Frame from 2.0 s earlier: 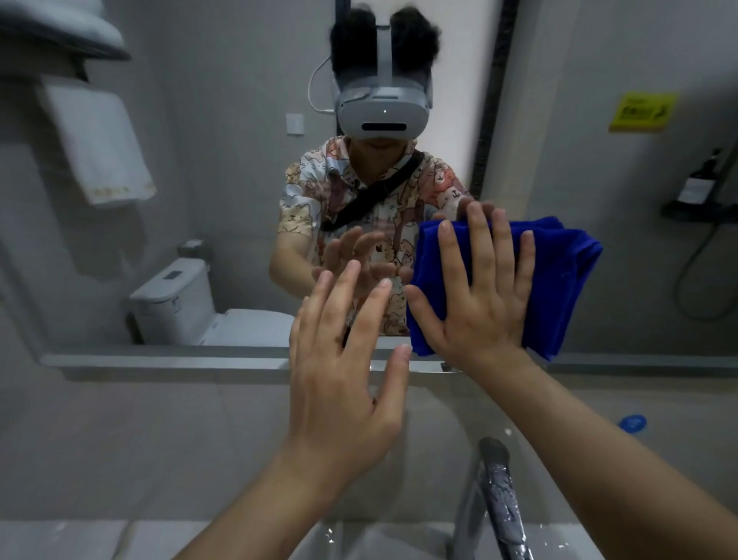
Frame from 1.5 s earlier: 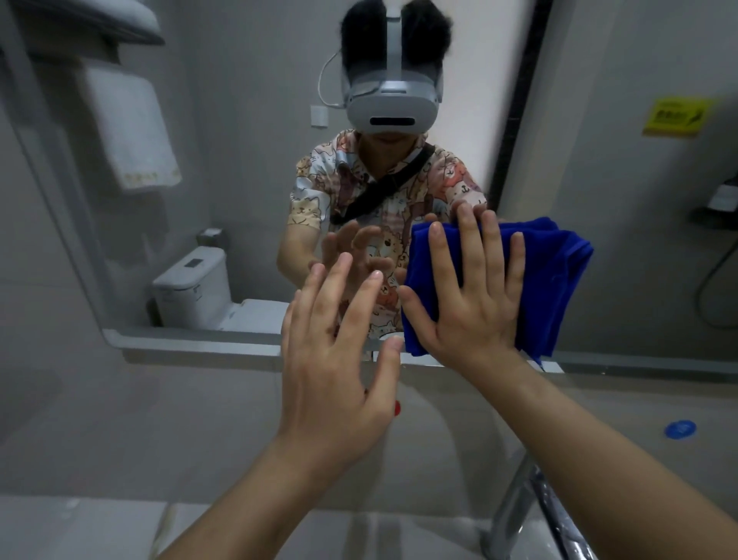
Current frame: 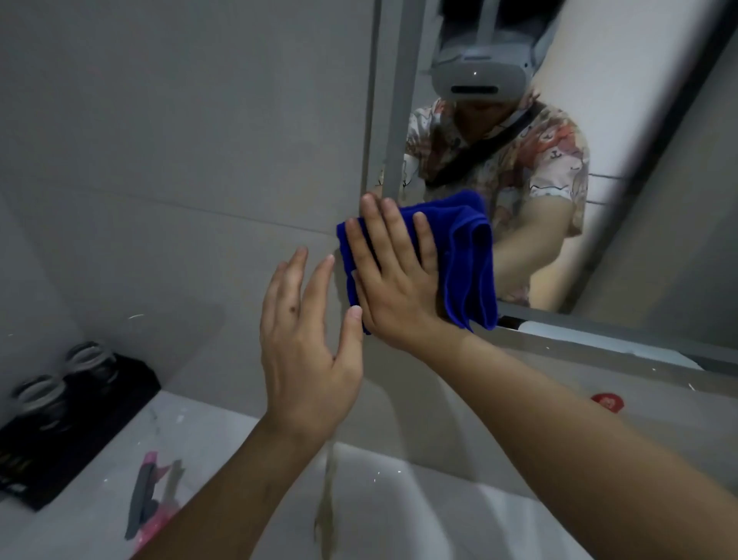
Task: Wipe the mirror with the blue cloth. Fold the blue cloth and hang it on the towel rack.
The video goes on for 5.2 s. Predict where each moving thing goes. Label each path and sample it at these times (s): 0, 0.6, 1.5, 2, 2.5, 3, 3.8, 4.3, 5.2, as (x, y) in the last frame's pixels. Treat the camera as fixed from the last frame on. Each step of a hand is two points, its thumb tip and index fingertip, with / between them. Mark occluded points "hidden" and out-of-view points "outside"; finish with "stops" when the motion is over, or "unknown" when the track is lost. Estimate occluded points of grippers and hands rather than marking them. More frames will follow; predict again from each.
blue cloth: (421, 263) (479, 292) outside outside outside outside hidden hidden hidden
left hand: (352, 307)/(326, 256) (435, 342)/(411, 282) outside outside outside outside unknown
right hand: (360, 261)/(365, 209) (437, 325)/(419, 286) (728, 377)/(733, 332) outside outside outside unknown

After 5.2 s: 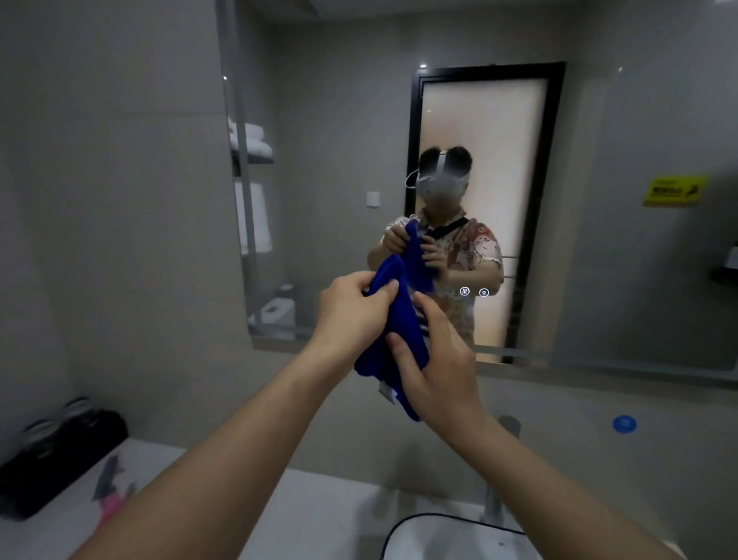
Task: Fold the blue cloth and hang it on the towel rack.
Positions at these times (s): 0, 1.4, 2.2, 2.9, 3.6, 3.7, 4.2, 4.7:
blue cloth: (392, 335) (443, 441) (447, 452) (425, 456) (443, 456) (446, 459) (445, 465) (447, 471)
left hand: (394, 276)/(401, 284) (418, 395)/(428, 394) (378, 404)/(357, 385) (418, 419)/(420, 397) (453, 408)/(447, 401) (443, 402)/(448, 400) (424, 381)/(446, 399) (400, 361)/(423, 393)
right hand: (396, 330)/(414, 292) (473, 387)/(455, 391) (488, 354)/(476, 370) (450, 397)/(440, 376) (433, 442)/(427, 410) (437, 433)/(432, 402) (439, 429)/(445, 403) (464, 413)/(454, 405)

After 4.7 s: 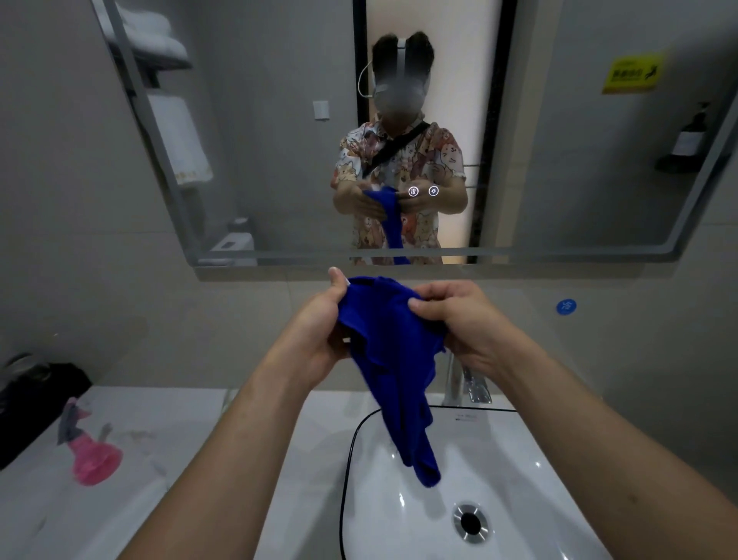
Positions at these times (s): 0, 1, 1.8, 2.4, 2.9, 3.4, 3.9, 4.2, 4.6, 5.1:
blue cloth: (395, 364) (387, 349) (278, 361) (21, 518) outside hidden outside outside outside outside
left hand: (341, 265)/(370, 295) (294, 288)/(286, 289) (159, 309)/(112, 322) outside unknown
right hand: (410, 308)/(400, 302) (441, 285)/(444, 285) (355, 284)/(345, 262) (179, 337)/(192, 336) outside outside outside outside outside unknown

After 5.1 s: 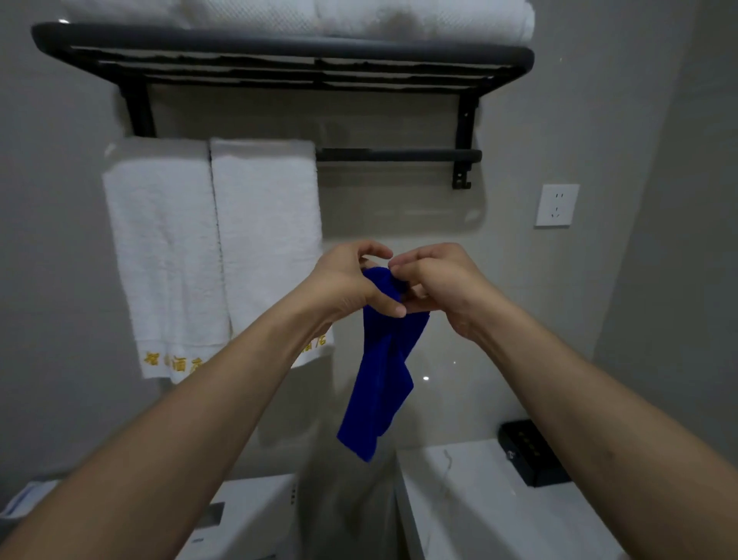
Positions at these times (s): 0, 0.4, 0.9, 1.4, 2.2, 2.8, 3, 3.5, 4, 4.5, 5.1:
blue cloth: (383, 358) (405, 370) (399, 314) (375, 207) (377, 221) (388, 221) (390, 215) (396, 209) (402, 202) stops
left hand: (400, 319)/(391, 261) (396, 297)/(399, 256) (371, 230)/(375, 196) (342, 119)/(346, 100) (399, 142)/(388, 162) (408, 130)/(390, 155) (407, 131)/(392, 158) (350, 170)/(355, 160) (390, 170)/(352, 177) (363, 186)/(354, 188) (359, 198)/(367, 209)
right hand: (399, 275)/(391, 269) (405, 291)/(418, 260) (439, 236)/(439, 231) (413, 115)/(420, 116) (450, 132)/(451, 132) (416, 173)/(419, 162) (417, 169)/(415, 164) (423, 200)/(419, 189) (425, 220)/(422, 214) (449, 181)/(439, 189) (440, 202)/(443, 211)

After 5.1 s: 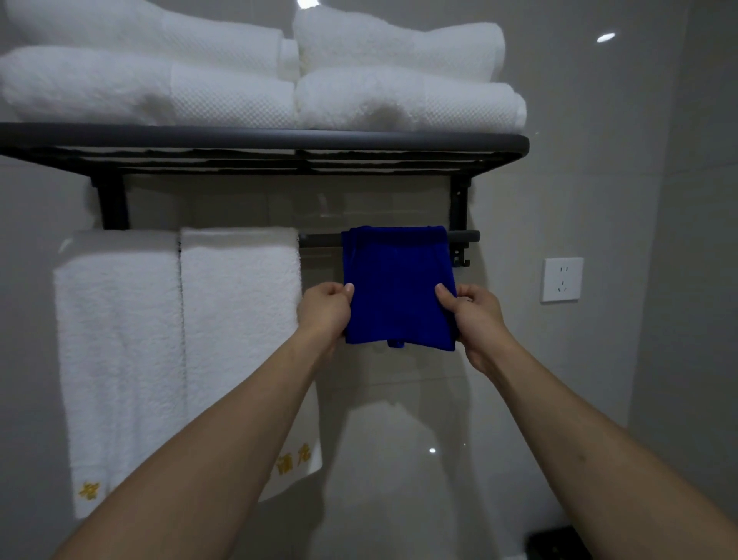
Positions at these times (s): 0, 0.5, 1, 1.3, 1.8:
left hand: (348, 283)/(357, 295) (339, 263)/(352, 267) (353, 285)/(362, 276) (347, 285)/(357, 280) (356, 296)/(349, 302)
right hand: (438, 286)/(442, 296) (456, 270)/(434, 274) (439, 289)/(429, 292) (450, 278)/(436, 291) (433, 309)/(433, 306)

